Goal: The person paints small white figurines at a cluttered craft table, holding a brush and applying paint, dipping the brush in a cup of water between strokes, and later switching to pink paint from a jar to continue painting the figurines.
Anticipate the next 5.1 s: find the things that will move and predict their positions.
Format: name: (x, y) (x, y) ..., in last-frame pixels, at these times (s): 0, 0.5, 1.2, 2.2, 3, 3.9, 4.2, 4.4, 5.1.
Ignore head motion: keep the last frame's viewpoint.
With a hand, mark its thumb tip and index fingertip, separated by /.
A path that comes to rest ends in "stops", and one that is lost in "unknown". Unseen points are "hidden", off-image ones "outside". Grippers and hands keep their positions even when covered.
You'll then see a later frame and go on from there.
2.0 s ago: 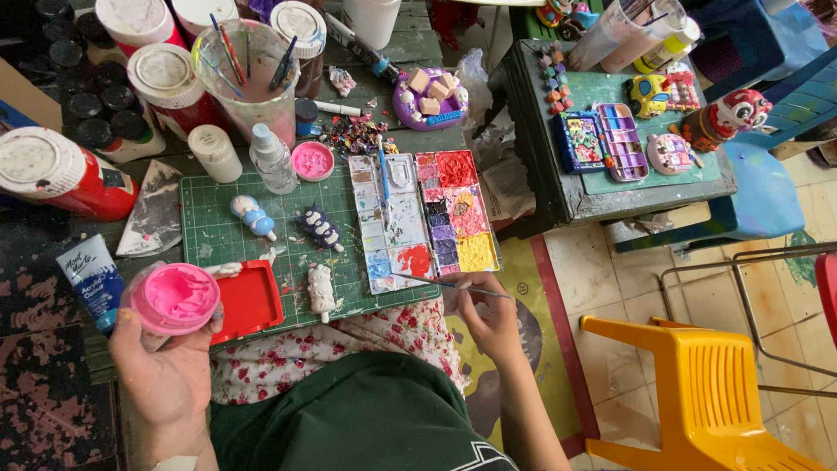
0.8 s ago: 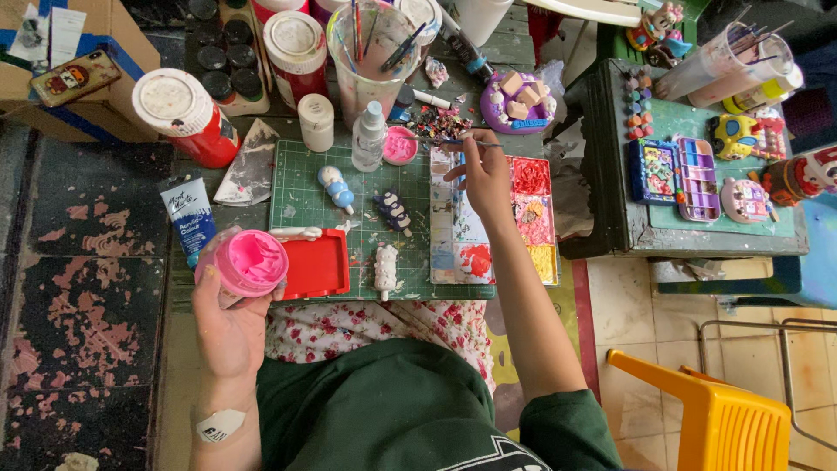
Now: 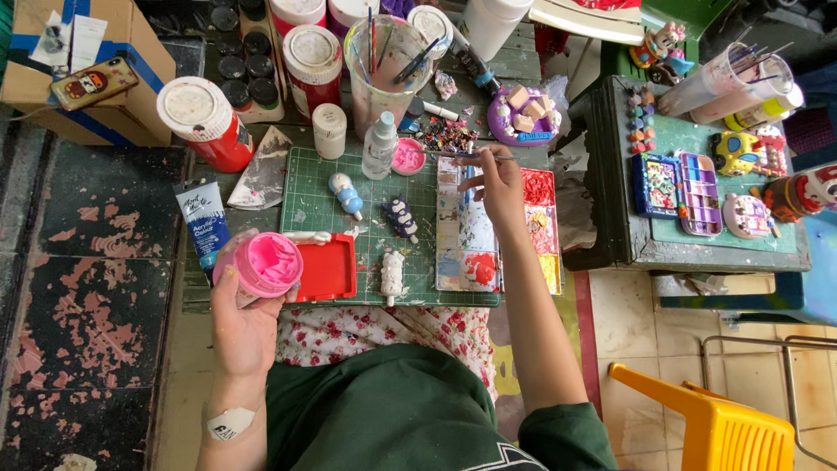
open jar of pink paint: (264, 266) (264, 268) (283, 269) (289, 266) (252, 271) (357, 288) (449, 332) (461, 341) (350, 302)
thin dark-handled paintbrush: (476, 157) (543, 245) (509, 299) (510, 312) (476, 158) (502, 254) (531, 325) (534, 340) (522, 322)
left hand: (227, 266)/(253, 237) (224, 269)/(255, 239) (244, 268)/(273, 237) (252, 265)/(276, 234) (210, 275)/(243, 241) (348, 308)/(369, 276) (423, 345)/(460, 322) (439, 356)/(471, 331) (342, 330)/(368, 291)
right hand: (487, 149)/(479, 153) (537, 235)/(530, 237) (526, 303)/(525, 297) (520, 322)/(522, 318) (458, 159)/(468, 157) (534, 257)/(522, 261) (551, 336)/(544, 335) (552, 353)/(552, 352) (531, 326)/(532, 325)

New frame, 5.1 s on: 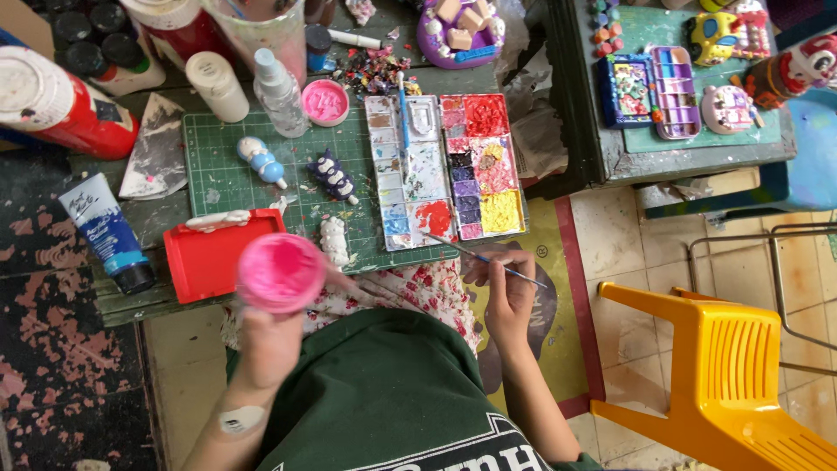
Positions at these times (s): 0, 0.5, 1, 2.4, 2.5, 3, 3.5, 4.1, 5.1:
open jar of pink paint: (280, 273) (189, 269) (190, 264) (190, 264) (189, 263) (189, 265) (192, 263) stops
thin dark-handled paintbrush: (487, 260) (472, 253) (469, 252) (467, 244) (466, 247) (469, 242) stops
left hand: (268, 307)/(306, 257) (144, 317)/(208, 232) (149, 312)/(209, 230) (148, 310)/(216, 235) (149, 310)/(215, 235) (151, 308)/(212, 234) (158, 308)/(210, 231) stops
right hand: (496, 262)/(498, 262) (481, 254)/(479, 249) (479, 253)/(475, 249) (470, 245)/(465, 242) (471, 243)/(467, 242) (470, 240)/(466, 237) (477, 240)/(472, 236) stops

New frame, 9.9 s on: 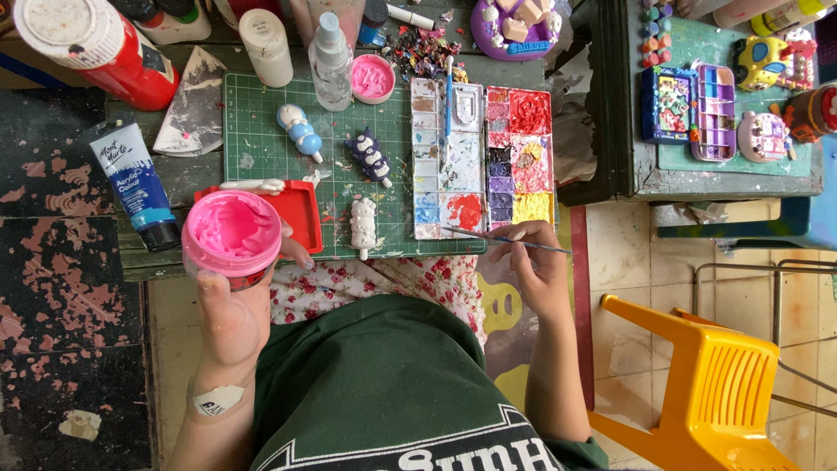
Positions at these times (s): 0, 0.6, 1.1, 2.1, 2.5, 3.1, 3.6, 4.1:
thin dark-handled paintbrush: (505, 239) (501, 252) (551, 204) (455, 90) (460, 83) (461, 87) (457, 91) (456, 83)
left hand: (200, 280)/(258, 209) (203, 280)/(253, 203) (213, 269)/(263, 205) (196, 275)/(262, 217) (203, 271)/(258, 211) stops
right hand: (515, 244)/(514, 237) (510, 261)/(503, 262) (547, 205)/(544, 202) (458, 84)/(450, 84) (458, 79)/(450, 78) (475, 84)/(464, 83) (457, 88)/(449, 84) (456, 78)/(449, 78)

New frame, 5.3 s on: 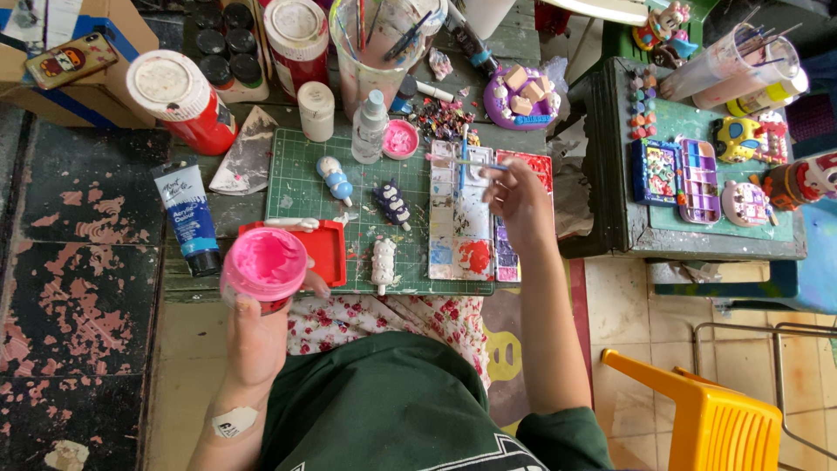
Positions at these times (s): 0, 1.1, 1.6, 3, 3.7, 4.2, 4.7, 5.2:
open jar of pink paint: (265, 266) (277, 270) (278, 269) (281, 269) (283, 266) (288, 263) (308, 269) (314, 270)
thin dark-handled paintbrush: (487, 166) (506, 291) (506, 289) (501, 284) (499, 279) (493, 283) (497, 285) (506, 281)
left hand: (244, 301)/(282, 243) (251, 308)/(291, 246) (251, 305)/(302, 254) (257, 300)/(307, 256) (264, 300)/(292, 241) (270, 294)/(299, 244) (292, 296)/(320, 249) (298, 297)/(331, 258)
right hand: (517, 160)/(504, 165) (511, 294)/(506, 289) (511, 293)/(507, 287) (504, 285)/(498, 281) (498, 281)/(494, 277) (499, 283)/(494, 281) (504, 280)/(496, 279) (508, 279)/(504, 277)

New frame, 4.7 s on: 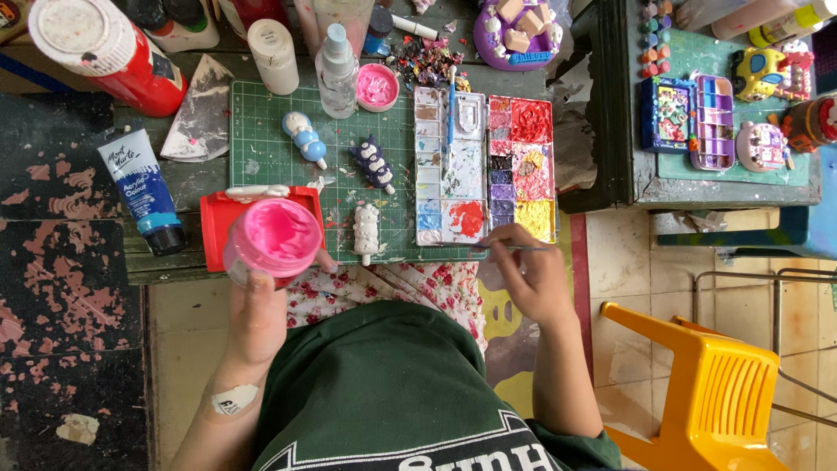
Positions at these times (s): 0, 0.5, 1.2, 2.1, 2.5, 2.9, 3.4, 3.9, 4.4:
thin dark-handled paintbrush: (492, 246) (501, 241) (498, 234) (500, 242) (499, 241) (502, 247) (502, 249) (505, 264) (555, 228)
right hand: (499, 241)/(491, 240) (503, 240)/(498, 237) (509, 226)/(501, 228) (501, 247)/(500, 240) (498, 242)/(495, 237) (503, 244)/(499, 241) (504, 250)/(502, 247) (505, 267)/(503, 260) (548, 224)/(549, 222)

